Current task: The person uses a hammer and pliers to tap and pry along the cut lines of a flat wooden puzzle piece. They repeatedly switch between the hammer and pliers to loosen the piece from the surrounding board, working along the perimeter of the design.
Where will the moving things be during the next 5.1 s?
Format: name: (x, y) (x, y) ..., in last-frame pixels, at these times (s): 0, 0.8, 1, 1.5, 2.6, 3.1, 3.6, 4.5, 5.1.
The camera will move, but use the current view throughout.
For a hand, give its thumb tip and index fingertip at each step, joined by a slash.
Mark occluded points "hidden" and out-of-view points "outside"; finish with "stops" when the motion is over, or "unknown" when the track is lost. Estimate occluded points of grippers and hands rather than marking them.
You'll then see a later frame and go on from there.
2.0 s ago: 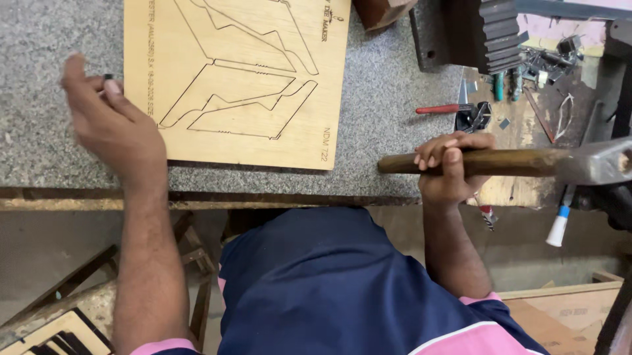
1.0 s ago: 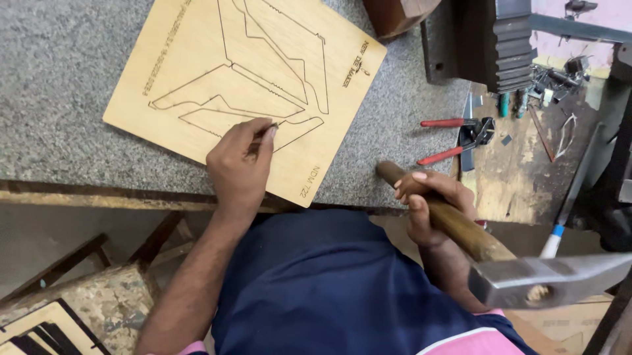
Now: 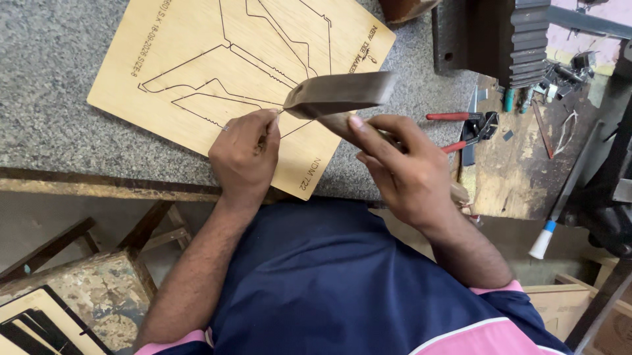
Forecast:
plywood board with cut pattern: (243, 55) (243, 55) (243, 55) (243, 55) (243, 55) (243, 55) (242, 33) (247, 45) (247, 45)
hammer with wooden handle: (365, 133) (355, 137) (354, 137) (357, 137) (334, 145) (397, 171) (417, 173) stops
red-handled pincer pliers: (464, 129) (464, 129) (464, 129) (464, 129) (464, 129) (464, 129) (464, 129) (301, 107) (306, 152)
left hand: (275, 118)/(270, 117) (272, 117)/(254, 110) (273, 118)/(254, 110) (276, 117)/(255, 107) (242, 134)/(227, 108) (244, 134)/(233, 105) (138, 50)/(110, 8) (159, 42)/(144, 20) (161, 33)/(140, 5)
right hand: (360, 155)/(352, 119) (353, 160)/(341, 123) (352, 159)/(340, 124) (349, 149)/(333, 117) (342, 158)/(323, 126) (392, 174)/(392, 145) (455, 131)/(455, 95) (325, 120)/(318, 58) (329, 207)/(325, 200)

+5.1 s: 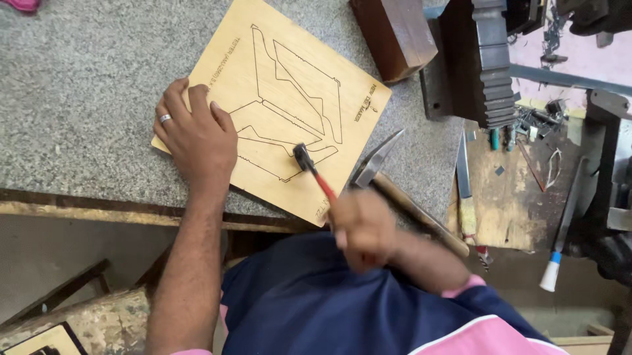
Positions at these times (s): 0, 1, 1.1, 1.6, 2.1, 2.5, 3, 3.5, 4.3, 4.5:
hammer with wooden handle: (407, 205) (407, 205) (407, 205) (407, 205) (402, 207) (429, 194) (401, 176) (399, 180) (395, 180) (399, 169)
red-handled pincer pliers: (326, 187) (453, 199) (489, 205) (458, 191) (461, 187) stops
small flat metal blade piece: hidden hidden hidden (317, 152) (329, 152) (330, 155) (333, 158) (332, 158) hidden hidden
left hand: (215, 113)/(205, 95) (324, 191)/(322, 171) (304, 187)/(299, 165) (307, 157)/(305, 148) (321, 156)/(319, 150) (322, 157)/(320, 152) (324, 162)/(320, 147) (325, 162)/(316, 138) (301, 155)/(297, 130) (300, 156)/(296, 129)
right hand: (342, 234)/(340, 227) (475, 228)/(542, 168) (507, 241)/(580, 197) (410, 215)/(413, 192) (394, 221)/(395, 191) (416, 203)/(433, 182) (381, 193)/(377, 159) (376, 194)/(369, 160) (373, 194)/(367, 162) (377, 187)/(378, 155)

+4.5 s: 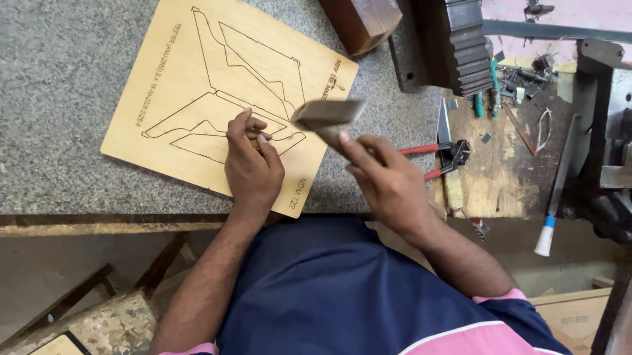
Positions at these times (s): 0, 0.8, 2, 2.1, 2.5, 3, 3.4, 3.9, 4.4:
hammer with wooden handle: (359, 150) (355, 176) stops
red-handled pincer pliers: (437, 160) (437, 160) (445, 141) (386, 124) (328, 128) (322, 189) (325, 206) (378, 167) (459, 161)
small flat metal blade piece: hidden (295, 138) (295, 138) (295, 138) hidden hidden hidden hidden (259, 147)
left hand: (262, 140)/(248, 112) (264, 143)/(250, 112) (221, 121)/(204, 88) (219, 120)/(203, 87) (218, 120)/(201, 87) (224, 114)/(200, 76) (232, 110)/(212, 72) (289, 165)/(295, 131) (262, 151)/(259, 138)
right hand: (346, 167)/(339, 132) (390, 166)/(376, 139) (448, 170)/(514, 76) (393, 159)/(443, 49) (332, 157)/(344, 64) (319, 230)/(321, 228) (311, 255)/(317, 258) (431, 179)/(463, 145) (448, 176)/(428, 162)

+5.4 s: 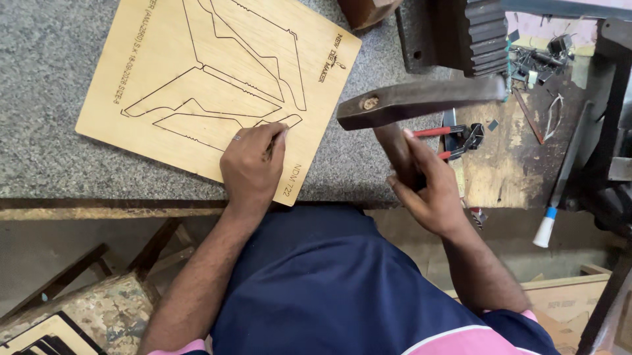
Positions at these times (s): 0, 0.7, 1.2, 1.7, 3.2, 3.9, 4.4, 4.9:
hammer with wooden handle: (397, 153) (360, 156) (355, 156) (355, 176) (366, 230) stops
red-handled pincer pliers: (448, 142) (448, 142) (448, 142) (448, 142) (448, 142) (419, 127) (383, 107) (338, 128)
left hand: (282, 134)/(281, 126) (283, 133)/(270, 120) (282, 135)/(266, 119) (256, 150)/(241, 118) (160, 81)/(110, 54) (127, 39)/(96, 16) (136, 87)/(111, 67) (140, 84)/(115, 62)
right hand: (391, 181)/(409, 132) (367, 178)/(349, 141) (364, 177)/(350, 140) (359, 183)/(349, 149) (433, 165)/(432, 131) (296, 91)/outside (401, 163)/(438, 43) (342, 154)/(332, 103)

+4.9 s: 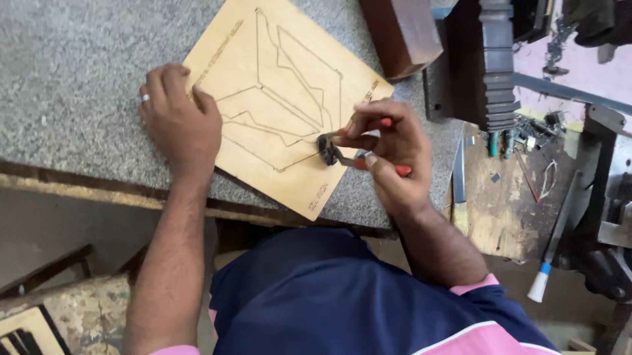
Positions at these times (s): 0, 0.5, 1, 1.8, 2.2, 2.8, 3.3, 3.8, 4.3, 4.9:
plywood board with cut pattern: (276, 97) (276, 97) (276, 97) (276, 97) (276, 97) (266, 119) stops
hammer with wooden handle: (400, 225) (400, 225) (400, 225) (400, 225) (400, 225) (472, 221) (445, 230) (451, 221) (391, 202) (373, 196)
red-handled pincer pliers: (360, 146) (365, 159) (385, 130) (443, 177) (463, 193) stops
small flat metal blade piece: hidden hidden hidden hidden (160, 83) (203, 116) (238, 143) (288, 181) (293, 179) (299, 178)
left hand: (195, 92)/(182, 71) (209, 63)/(201, 43) (329, 140)/(338, 109) (180, 85)/(178, 72) (160, 87)/(153, 85) (204, 148)/(199, 141) (239, 148)/(237, 139) (283, 182)/(282, 174) (288, 183)/(287, 176) (296, 184)/(289, 180)
right hand: (368, 162)/(368, 119) (349, 134)/(359, 112) (322, 137)/(320, 111) (428, 135)/(428, 105) (396, 209)/(410, 180) (431, 209)/(442, 200) (409, 219)/(415, 208) (416, 220)/(440, 187) (392, 225)/(398, 191) (370, 216)/(360, 188)

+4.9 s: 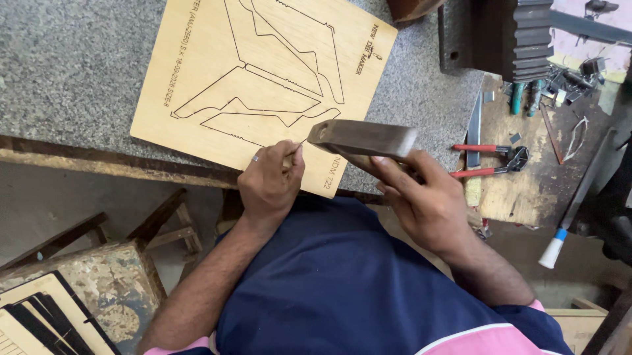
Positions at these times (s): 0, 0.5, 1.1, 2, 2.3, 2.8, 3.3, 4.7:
plywood board with cut pattern: (266, 68) (266, 68) (266, 68) (262, 68) (262, 73) (265, 71) (259, 82) (259, 82)
hammer with wooden handle: (385, 170) (367, 176) (367, 169) (415, 177) stops
red-handled pincer pliers: (493, 160) (493, 160) (493, 160) (493, 160) (494, 160) (509, 154) (329, 168) (401, 202)
left hand: (299, 149)/(289, 145) (298, 150)/(282, 144) (265, 170)/(243, 156) (162, 103)/(148, 77) (168, 101)/(156, 78) (195, 115)/(179, 88) (196, 117)/(179, 95) (318, 197)/(323, 167)
right hand: (382, 187)/(372, 156) (366, 182)/(354, 156) (364, 183)/(354, 159) (440, 179)/(436, 154) (471, 181)/(484, 143) (488, 186)/(588, 108) (344, 193)/(340, 133) (454, 231)/(472, 213)

